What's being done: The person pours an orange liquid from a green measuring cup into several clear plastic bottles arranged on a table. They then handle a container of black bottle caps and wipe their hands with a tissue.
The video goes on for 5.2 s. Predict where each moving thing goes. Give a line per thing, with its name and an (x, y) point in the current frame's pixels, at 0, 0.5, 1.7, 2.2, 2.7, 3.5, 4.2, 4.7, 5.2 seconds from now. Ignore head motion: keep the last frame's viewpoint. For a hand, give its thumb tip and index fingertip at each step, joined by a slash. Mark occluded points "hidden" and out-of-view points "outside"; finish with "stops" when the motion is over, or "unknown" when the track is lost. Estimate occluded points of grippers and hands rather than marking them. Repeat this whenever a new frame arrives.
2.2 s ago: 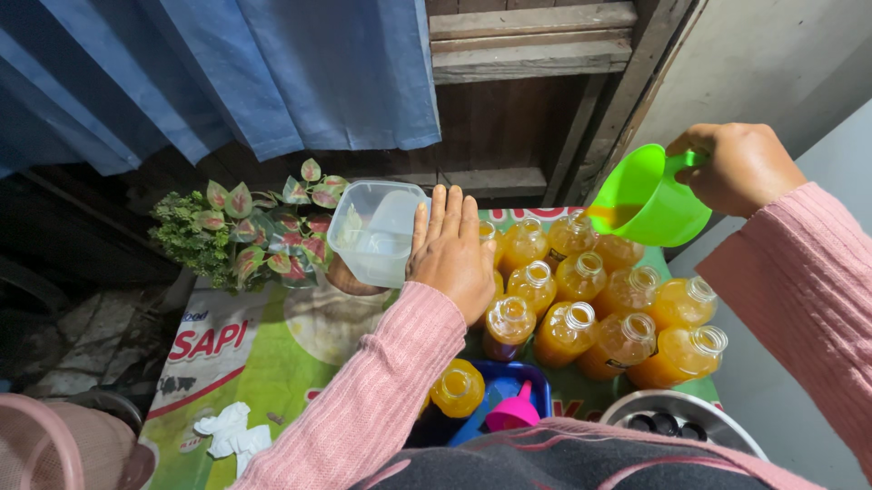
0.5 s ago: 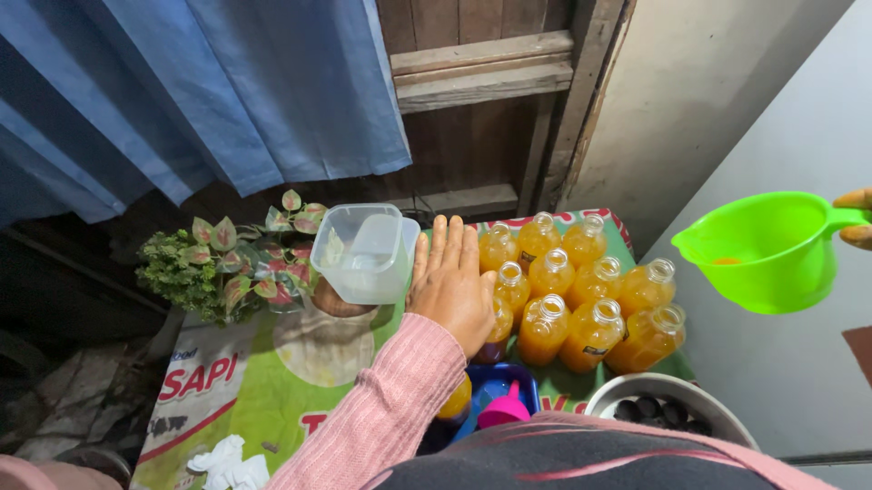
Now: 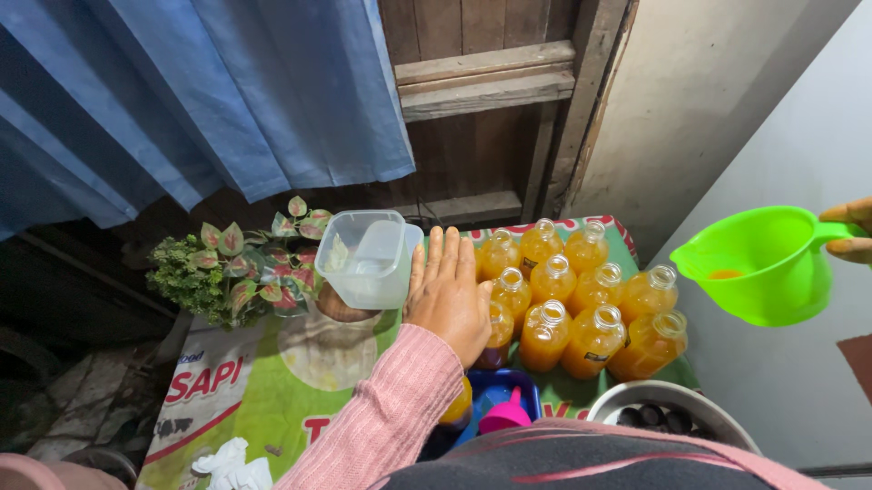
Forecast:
green measuring cup: (759, 264) (720, 238) (656, 216) (661, 225) (739, 248) (700, 271) (670, 258) (665, 256) (686, 259)
left hand: (486, 285)/(462, 237) (483, 286)/(460, 238) (478, 288)/(454, 241) (479, 286)/(454, 241) (486, 292)/(461, 243) (491, 301)/(466, 250) (487, 301)/(460, 251) (486, 301)/(457, 251) (476, 300)/(447, 251)
right hand: (809, 242)/(794, 231) (773, 213)/(769, 189) (680, 192)/(669, 169) (701, 202)/(699, 177) (809, 225)/(793, 208) (754, 250)/(746, 221) (706, 234)/(688, 206) (692, 236)/(671, 208) (724, 240)/(718, 212)

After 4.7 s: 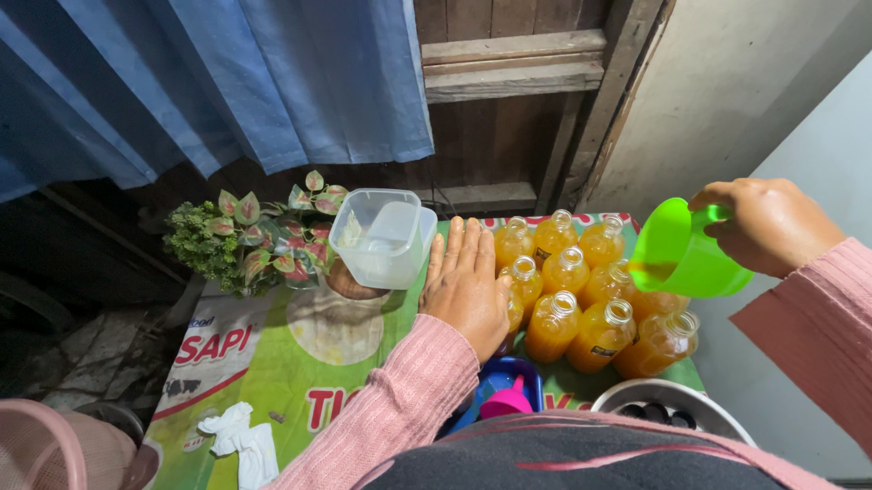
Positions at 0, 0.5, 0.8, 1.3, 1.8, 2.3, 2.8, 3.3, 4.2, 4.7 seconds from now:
green measuring cup: (685, 252) (704, 259) (714, 267) (705, 289) (666, 296) (643, 303) (635, 300) (624, 303) (460, 437) (463, 436)
left hand: (506, 278)/(482, 228) (497, 277)/(472, 227) (477, 271)/(452, 222) (482, 274)/(456, 224) (485, 277)/(460, 227) (486, 280)/(461, 228) (489, 283)/(465, 233) (455, 296)/(434, 251) (395, 353)/(391, 326) (398, 358)/(392, 330)
right hand: (714, 234)/(696, 205) (746, 242)/(742, 214) (776, 246)/(764, 219) (740, 267)/(724, 236) (693, 277)/(667, 246) (658, 285)/(627, 259) (645, 285)/(614, 258) (686, 283)/(678, 266) (502, 427)/(508, 420) (509, 371)/(516, 362)

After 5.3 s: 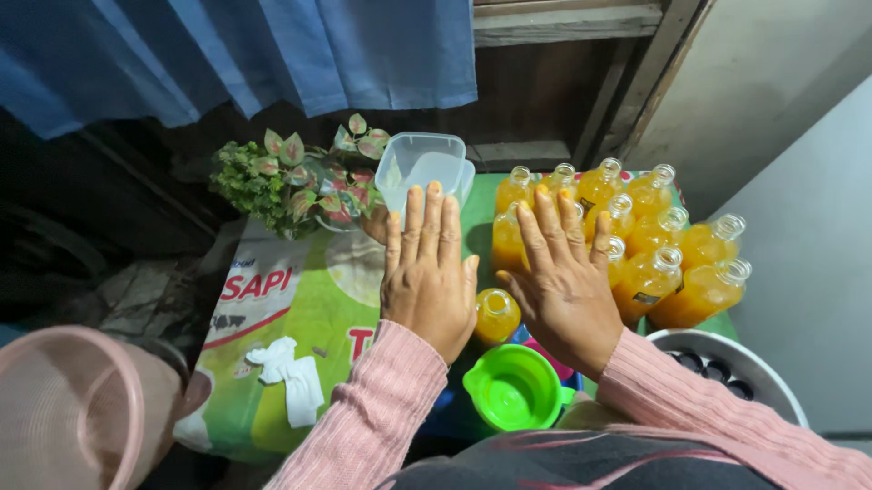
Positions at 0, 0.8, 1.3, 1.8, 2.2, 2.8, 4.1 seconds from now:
bottle of orange juice: (495, 316) (491, 313) (506, 298) (558, 305) (620, 303) (612, 315) (630, 316)
left hand: (473, 259)/(445, 195) (457, 266)/(440, 207) (461, 264)/(446, 207) (470, 264)/(456, 206) (472, 267)/(458, 210) (476, 269)/(462, 213) (443, 250)/(427, 197)
right hand: (504, 280)/(524, 207) (491, 321)/(493, 286) (515, 293)/(522, 269) (566, 286)/(584, 265) (630, 285)/(652, 263) (618, 303)/(637, 282) (450, 314)/(457, 288)

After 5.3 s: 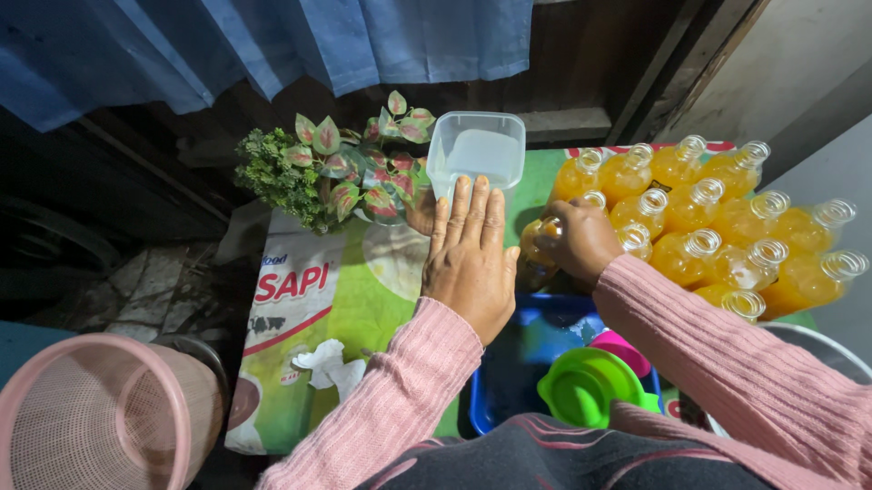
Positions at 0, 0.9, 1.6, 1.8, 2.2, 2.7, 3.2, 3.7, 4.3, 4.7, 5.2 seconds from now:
green measuring cup: (591, 389) (591, 389) (591, 389) (591, 389) (591, 389) (474, 364) (370, 296) (352, 282) (356, 291) stops
blue plastic tray: (559, 365) (559, 365) (559, 365) (559, 365) (535, 369) (452, 358) (362, 299) (352, 283) (362, 279) stops
pink funnel: (621, 351) (621, 351) (621, 351) (621, 351) (621, 351) (506, 328) (402, 264) (384, 251) (387, 262) stops
clear plastic tub: (477, 155) (477, 155) (477, 155) (477, 155) (477, 155) (477, 155) (477, 155) (477, 155) (477, 155) (477, 155) (384, 210)
left hand: (513, 251)/(493, 190) (522, 333)/(514, 323) (511, 371)/(499, 322) (489, 375)/(475, 342) (477, 363)/(454, 346) (394, 347)/(371, 340) (302, 300)/(292, 298) (290, 291)/(283, 287) (289, 269)/(265, 254) (363, 236)/(352, 222) (342, 227)/(328, 214)
right hand: (541, 242)/(546, 218) (662, 356)/(667, 343) (593, 368)/(621, 323) (615, 373)/(641, 342) (626, 368)/(644, 366) (533, 348)/(551, 341) (420, 275)/(444, 270) (395, 263)/(413, 258) (472, 179)/(483, 188) (496, 181)/(505, 181) (455, 234)/(461, 229)

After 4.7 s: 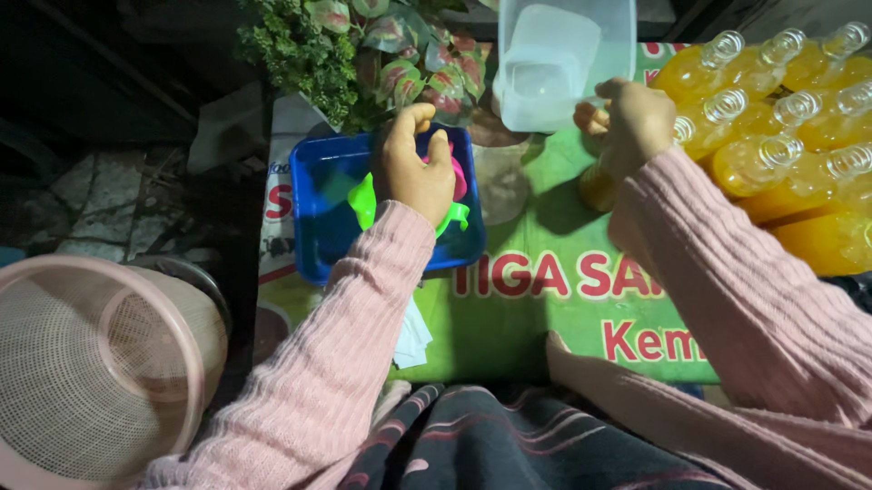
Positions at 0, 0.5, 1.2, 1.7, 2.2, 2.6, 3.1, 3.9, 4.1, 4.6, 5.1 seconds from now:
clear plastic tub: (565, 57) (522, 85) (297, 323) (297, 340) (299, 338) (296, 349) stops
white rectangular lid: (549, 63) (549, 63) (549, 63) (549, 63) (549, 63) (549, 63) (560, 50) (565, 50) (566, 53) (566, 39) (622, 30)
rectangular box of black bottle caps: (546, 73) (546, 73) (546, 73) (546, 73) (546, 73) (546, 73) (559, 58) (563, 57) (564, 60) (566, 49) (623, 38)
left hand: (443, 131)/(432, 109) (448, 106)/(421, 87) (236, 316)/(234, 296) (245, 321)/(236, 297) (247, 300)/(229, 288) (492, 91)/(486, 80) (545, 61)/(515, 58) (522, 79)/(511, 79) (523, 84)/(512, 76) (531, 71)/(526, 63) (565, 104)/(535, 76)
right hand: (608, 83)/(612, 86) (610, 135)/(614, 130) (369, 331)/(376, 316) (377, 319)/(378, 308) (462, 241)/(458, 244) (567, 109)/(568, 109) (574, 95)/(580, 101) (572, 90)/(573, 103) (568, 87)/(573, 105) (578, 58)/(603, 75) (653, 86)/(680, 78)

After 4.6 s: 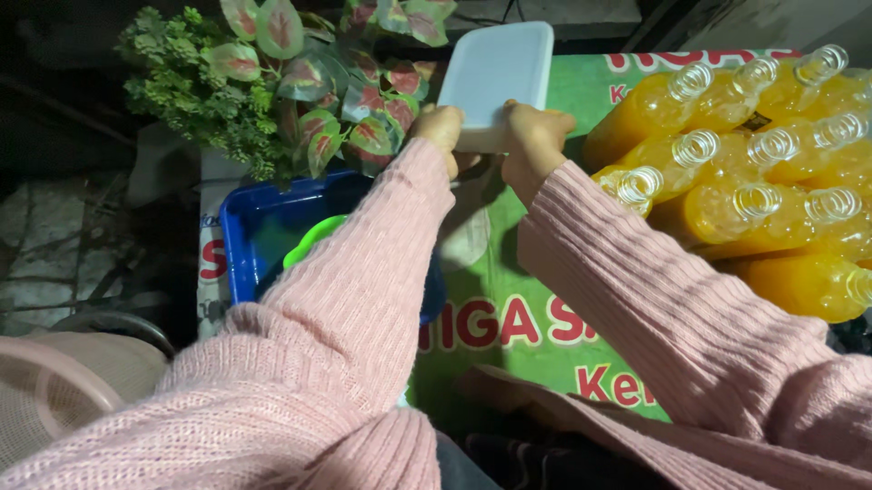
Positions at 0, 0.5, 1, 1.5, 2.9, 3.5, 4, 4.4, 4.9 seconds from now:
white rectangular lid: (496, 78) (536, 99) (522, 355) (510, 357) (521, 402) (508, 354) (494, 300) (513, 398) (504, 381)
rectangular box of black bottle caps: (496, 90) (536, 111) (521, 359) (509, 362) (515, 389) (512, 384) (511, 416) (509, 390) (502, 381)
left hand: (461, 114)/(458, 102) (482, 186)/(450, 144) (504, 432)/(455, 354) (483, 412)/(456, 357) (497, 486)/(530, 401) (435, 353)/(429, 292) (442, 386)/(463, 331) (491, 480)/(539, 453) (494, 464)/(521, 432)
right hand: (511, 100)/(543, 113) (580, 170)/(615, 152) (568, 418)/(578, 386) (546, 416)/(556, 390) (565, 418)/(545, 409) (583, 407)/(554, 407) (616, 390)/(564, 397) (556, 394)/(544, 358) (551, 381)/(559, 357)

